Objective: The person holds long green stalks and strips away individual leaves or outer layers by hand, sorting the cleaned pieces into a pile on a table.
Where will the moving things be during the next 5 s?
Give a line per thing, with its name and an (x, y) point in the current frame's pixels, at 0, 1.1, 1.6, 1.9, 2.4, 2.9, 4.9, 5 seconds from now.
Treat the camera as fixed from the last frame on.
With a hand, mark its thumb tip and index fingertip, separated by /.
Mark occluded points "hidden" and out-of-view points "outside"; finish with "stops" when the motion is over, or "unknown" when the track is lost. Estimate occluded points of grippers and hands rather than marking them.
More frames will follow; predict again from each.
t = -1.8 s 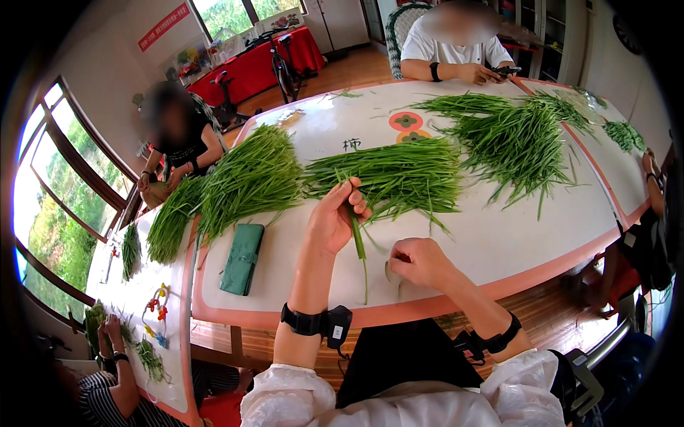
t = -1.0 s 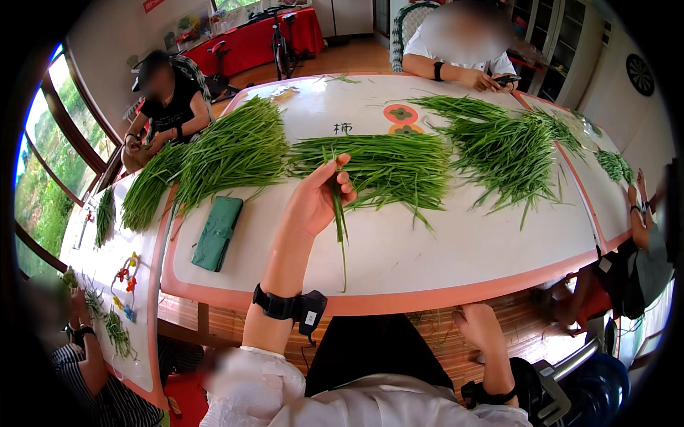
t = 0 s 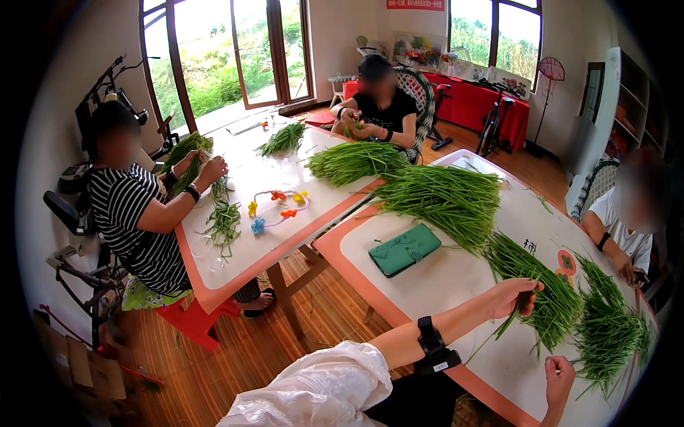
small bunch of green chive stalks: (514, 312) (509, 308) (509, 309) (510, 311) (515, 309) (517, 323) (503, 367) (501, 362)
loose pile of green chives: (538, 288) (538, 288) (538, 288) (532, 289) (536, 287) (523, 310) stops
left hand: (534, 280)/(539, 287) (527, 282)/(532, 289) (527, 283)/(531, 291) (529, 287)/(533, 294) (533, 288)/(538, 298) (535, 310)/(533, 321) (496, 365)/(505, 358) (495, 361)/(502, 355)
right hand: (549, 362)/(548, 363) (554, 317)/(557, 310) (551, 306)/(564, 279) (551, 307)/(563, 281) (563, 312)/(575, 291) (547, 367)/(569, 344) (519, 374)/(517, 375) (519, 372)/(517, 372)

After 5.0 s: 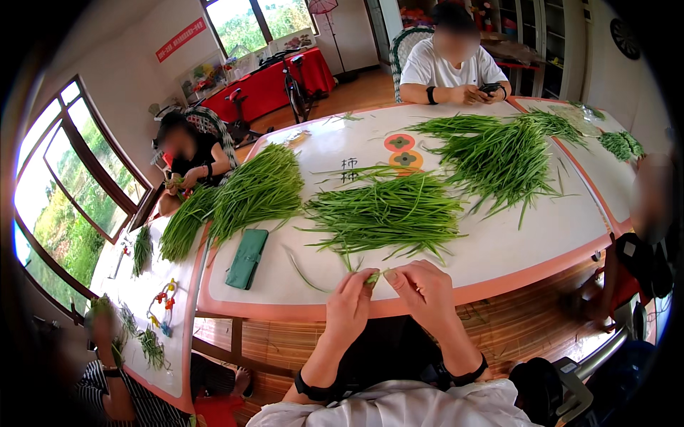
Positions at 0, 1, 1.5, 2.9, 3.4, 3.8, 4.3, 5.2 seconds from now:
small bunch of green chive stalks: (370, 281) (327, 283) (327, 288) (319, 314) (336, 302) (328, 311) (342, 312) (347, 316)
left hand: (369, 283)/(372, 272) (324, 278)/(331, 273) (319, 275)/(330, 272) (287, 274)/(298, 269) (310, 265)/(322, 258) (304, 271)/(318, 263) (326, 276)/(337, 276) (331, 280)/(344, 279)
right hand: (389, 278)/(395, 276) (338, 287)/(339, 277) (349, 277)/(351, 274) (387, 332)/(384, 301) (350, 331)/(345, 329) (378, 299)/(376, 296) (404, 232)/(405, 227) (429, 214)/(442, 220)

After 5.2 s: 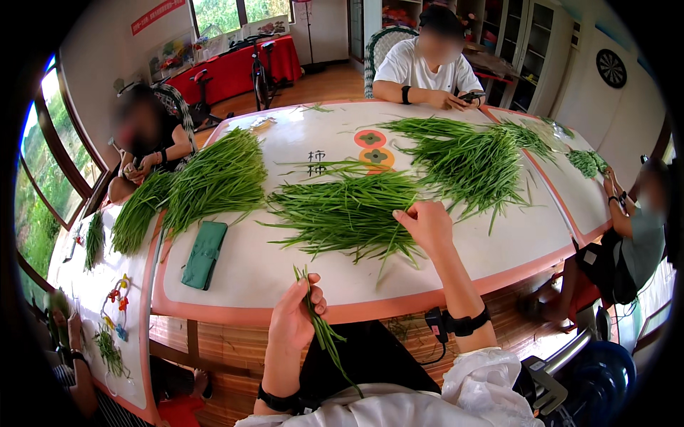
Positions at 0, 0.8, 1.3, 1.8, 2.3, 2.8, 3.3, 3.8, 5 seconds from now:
small bunch of green chive stalks: (318, 320) (329, 323) (330, 321) (331, 325) (324, 321) (321, 322) (332, 326) (346, 329) (338, 327)
single chive stalk: (393, 239) (342, 300) (348, 310) (360, 326) (347, 326) hidden hidden hidden hidden
single chive stalk: hidden hidden hidden hidden hidden (405, 239) (388, 277) (380, 287) hidden
left hand: (301, 281)/(314, 280) (326, 284)/(340, 279) (325, 284)/(339, 281) (329, 287)/(343, 287) (312, 282)/(325, 284) (311, 284)/(323, 287) (326, 290)/(339, 290) (347, 299)/(360, 300) (340, 295)/(354, 295)
right hand: (402, 215)/(414, 221) (346, 299)/(348, 305) (355, 295)/(351, 290) (349, 300)/(342, 303) (397, 228)/(398, 220) (410, 233)/(410, 231) (399, 268)/(396, 269) (386, 291)/(387, 278) (432, 308)/(434, 303)

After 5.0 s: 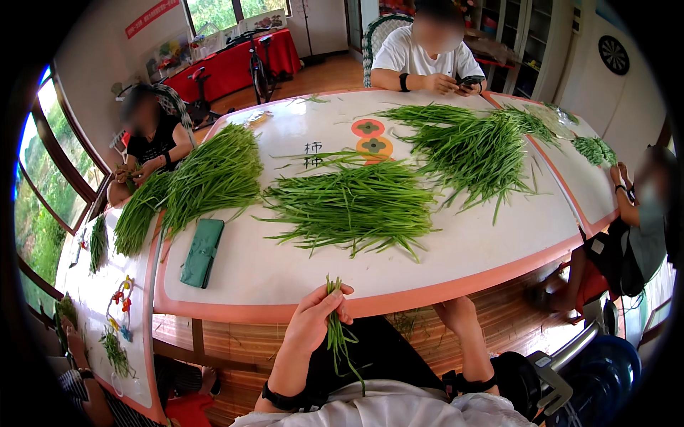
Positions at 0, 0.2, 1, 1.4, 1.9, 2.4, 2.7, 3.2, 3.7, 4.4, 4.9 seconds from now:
small bunch of green chive stalks: (335, 323) (332, 323) (332, 326) (332, 327) (332, 330) (335, 332) (341, 330) (330, 324) (329, 317) (301, 308) (309, 312)
single chive stalk: hidden hidden (404, 243) (393, 271) (375, 309) (370, 310) (361, 310) (356, 327) (363, 331) hidden hidden
right hand: (435, 301)/(437, 296) (408, 339)/(404, 337) (421, 251)/(422, 245) (418, 292)/(413, 284) (416, 348)/(406, 345) (392, 334)/(384, 323) (361, 305)/(361, 274) (350, 307)/(344, 291) (341, 304)/(336, 310) (351, 307)/(343, 308) (397, 321)/(388, 319)

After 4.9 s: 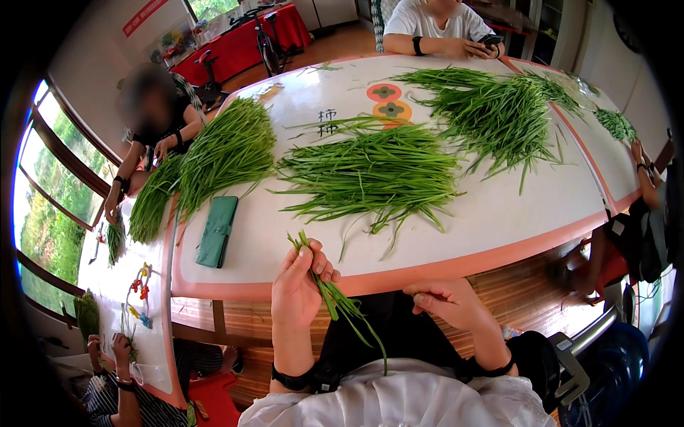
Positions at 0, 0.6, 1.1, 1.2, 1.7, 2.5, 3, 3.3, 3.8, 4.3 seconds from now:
small bunch of green chive stalks: (326, 288) (332, 289) (328, 295) (329, 295) (335, 296) (343, 299) (343, 299) (341, 295) (335, 292) (330, 292)
single chive stalk: hidden hidden hidden hidden (417, 216) (410, 250) (411, 258) (398, 274) (373, 279) (352, 276)
left hand: (304, 248)/(315, 248) (312, 249)/(324, 245) (311, 256)/(323, 250) (311, 257)/(324, 251) (319, 256)/(332, 251) (324, 257)/(336, 252) (328, 258)/(342, 250) (324, 254)/(341, 243) (319, 252)/(331, 247) (315, 253)/(326, 247)
right hand: (419, 296)/(410, 293) (417, 307)/(412, 299) (374, 205)/(380, 199) (377, 206)/(382, 201) (444, 211)/(436, 208) (441, 205)/(448, 211) (438, 219)/(428, 218) (370, 253)/(363, 252) (356, 264)/(353, 264) (348, 282)/(348, 263)

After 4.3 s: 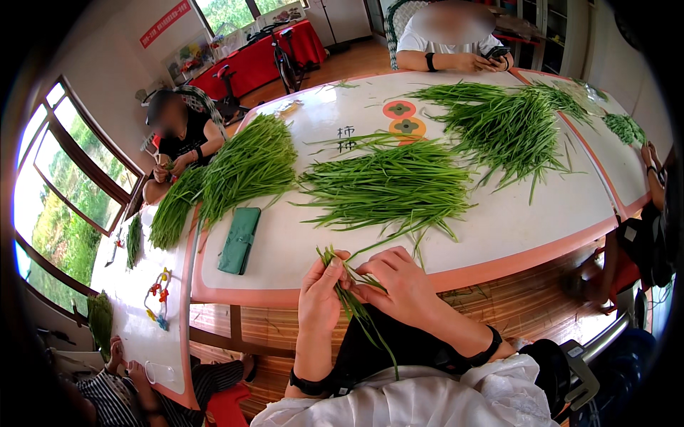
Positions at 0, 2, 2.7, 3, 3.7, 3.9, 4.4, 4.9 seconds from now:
small bunch of green chive stalks: (348, 298) (313, 286) (329, 299) (335, 301) (341, 302) stops
left hand: (335, 261)/(345, 256) (271, 252)/(279, 245) (294, 255)/(305, 250) (305, 260)/(316, 256) (317, 262)/(327, 260) (318, 263)/(328, 260) (324, 263)/(334, 262) (326, 264)/(336, 263)
right hand: (365, 289)/(366, 271) (471, 302)/(466, 302) (446, 287)/(442, 280) (453, 216)/(454, 211) (458, 194)/(459, 190) (460, 177)/(460, 171) (460, 213)/(460, 205) (471, 194)/(472, 197)

